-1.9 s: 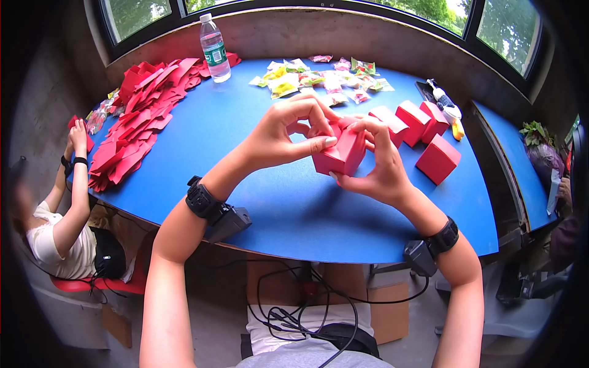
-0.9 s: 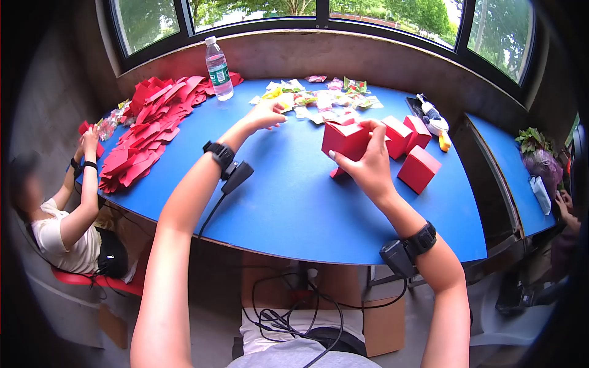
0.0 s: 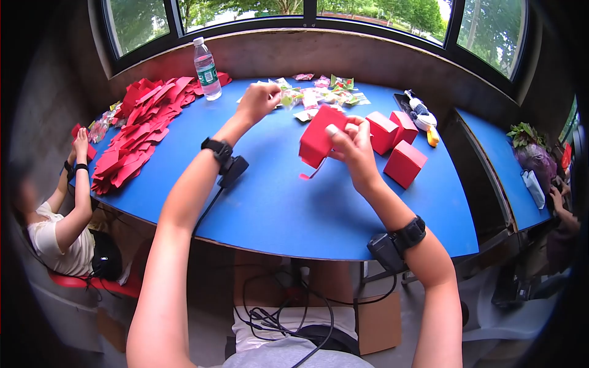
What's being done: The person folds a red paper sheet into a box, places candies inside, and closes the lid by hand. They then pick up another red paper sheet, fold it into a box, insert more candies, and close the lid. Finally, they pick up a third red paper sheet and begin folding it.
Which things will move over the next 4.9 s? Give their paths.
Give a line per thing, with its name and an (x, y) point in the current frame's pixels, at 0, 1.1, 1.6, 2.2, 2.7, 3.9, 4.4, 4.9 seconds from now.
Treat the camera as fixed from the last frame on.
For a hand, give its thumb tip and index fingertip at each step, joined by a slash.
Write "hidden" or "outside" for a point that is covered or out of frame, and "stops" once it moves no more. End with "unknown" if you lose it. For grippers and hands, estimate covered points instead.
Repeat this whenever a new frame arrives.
red paper box: (322, 136) (284, 165) (297, 168) (310, 165) (318, 167) (311, 171) stops
left hand: (279, 95)/(280, 90) (285, 157)/(292, 144) (286, 130)/(288, 130) (278, 154)/(284, 153) (292, 145)/(293, 136) (300, 130)/(301, 124) (298, 125)/(304, 122) (298, 112)/(299, 111)
right hand: (330, 127)/(342, 119) (297, 166)/(303, 161) (307, 160)/(304, 125) (322, 145)/(324, 145) (337, 143)/(330, 141) (321, 155)/(325, 134) (318, 158)/(309, 149) (316, 156)/(307, 156)

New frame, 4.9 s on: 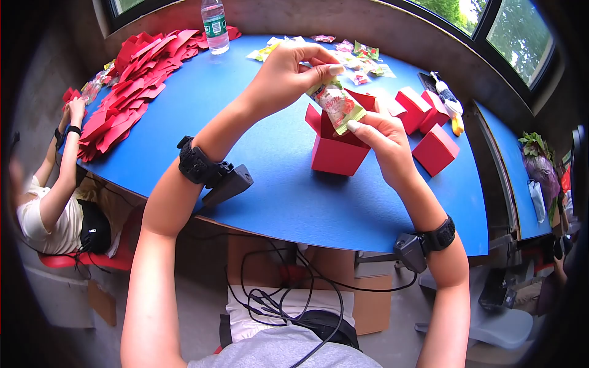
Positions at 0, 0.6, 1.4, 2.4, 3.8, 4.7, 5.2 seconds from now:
red paper box: (341, 145) (341, 145) (339, 141) (335, 129) (334, 136) (336, 128) (337, 136)
green and white strawberry candy packet: (337, 104) (337, 99) (325, 88) (191, 110) stops
silvery wrapped candy: hidden hidden hidden hidden hidden (274, 46) (345, 135)
left hand: (336, 70)/(335, 69) (338, 64)/(341, 67) (317, 66)/(322, 61) (258, 60)/(262, 42) (330, 130)/(333, 130) (269, 57)/(275, 45) (336, 136)/(366, 120)
right hand: (354, 127)/(341, 125) (353, 124)/(338, 120) (353, 117)/(341, 114) (356, 124)/(349, 97) (351, 138)/(343, 97) (357, 139)/(348, 94) (352, 137)/(346, 93)

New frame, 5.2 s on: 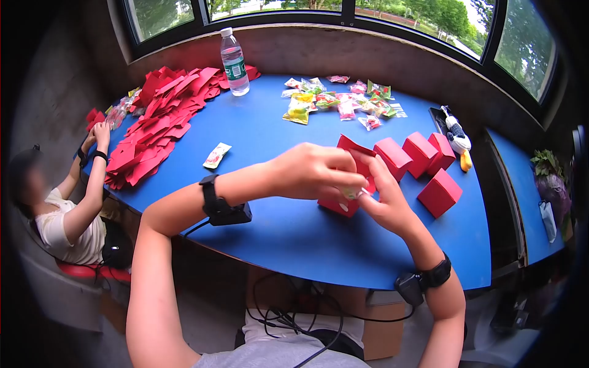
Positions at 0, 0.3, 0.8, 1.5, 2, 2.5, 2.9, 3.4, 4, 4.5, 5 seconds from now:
red paper box: (345, 191) (345, 189) (344, 186) (342, 191) (340, 193) (341, 189) (339, 196) (338, 198) (356, 175) (363, 168) (365, 169)
silvery wrapped candy: (352, 191) (355, 184) (346, 178) (346, 178) hidden hidden hidden hidden hidden hidden hidden
white and red wrapped candy: hidden hidden (296, 86) (348, 153) (342, 190) (337, 181) hidden hidden hidden hidden hidden
left hand: (343, 193)/(368, 181) (344, 180)/(364, 172) (302, 106)/(293, 94) (337, 146)/(337, 139) (338, 179)/(329, 151) (326, 142)/(336, 133) (332, 189)/(366, 174) (334, 189)/(360, 187) (271, 114)/(271, 82) (188, 124)/(181, 116) (173, 65)/(169, 67)
right hand: (357, 193)/(353, 153) (358, 194)/(356, 151) (360, 196)/(357, 151) (355, 197)/(353, 150) (348, 197)/(355, 146) (350, 177)/(384, 139) (338, 206)/(373, 139) (336, 214)/(363, 142) (351, 191)/(377, 134) (362, 183)/(373, 138) (363, 174)/(381, 134)

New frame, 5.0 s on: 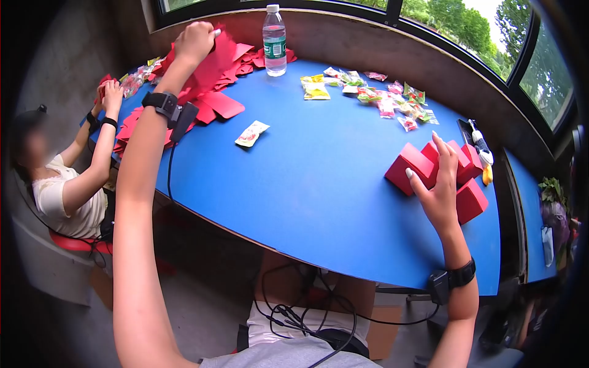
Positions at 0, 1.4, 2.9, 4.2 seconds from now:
red paper sheet that folds into a box: (212, 63) (242, 13) (395, 141) (388, 160)
left hand: (215, 30)/(209, 32) (237, 19)/(230, 23) (397, 123)/(376, 95) (389, 166)/(397, 139)
right hand: (412, 172)/(434, 136) (413, 172)/(424, 139) (402, 172)/(436, 133) (379, 181)/(421, 129)

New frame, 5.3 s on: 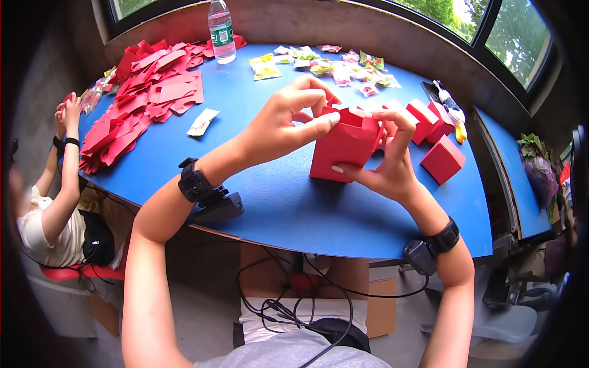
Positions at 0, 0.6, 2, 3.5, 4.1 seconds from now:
left hand: (337, 121)/(314, 123) (333, 127)/(336, 109) (329, 109)/(333, 103) (326, 127)/(345, 118) (312, 140)/(338, 139)
right hand: (337, 165)/(377, 114) (346, 151)/(389, 114) (329, 171)/(347, 109) (347, 171)/(358, 118) (345, 175)/(354, 120)

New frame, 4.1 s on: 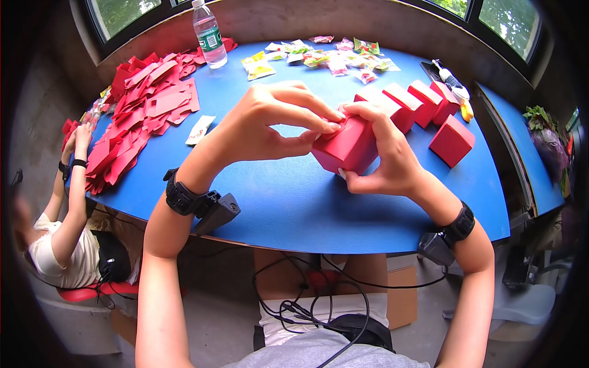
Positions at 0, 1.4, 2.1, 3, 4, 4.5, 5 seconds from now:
red paper sheet that folds into a box: (346, 144) (349, 143) (349, 139) (339, 141) (346, 136) (323, 127) (326, 130)
left hand: (309, 135)/(335, 131) (339, 141)/(329, 125) (339, 126)/(333, 103) (323, 130)/(326, 119) (324, 154)/(340, 94) (318, 155)/(321, 108) (297, 155)/(311, 101)
right hand: (349, 169)/(350, 109) (349, 166)/(350, 106) (349, 163)/(351, 103) (349, 161)/(341, 109) (370, 104)/(333, 114) (347, 145)/(350, 109) (348, 145)/(346, 128)

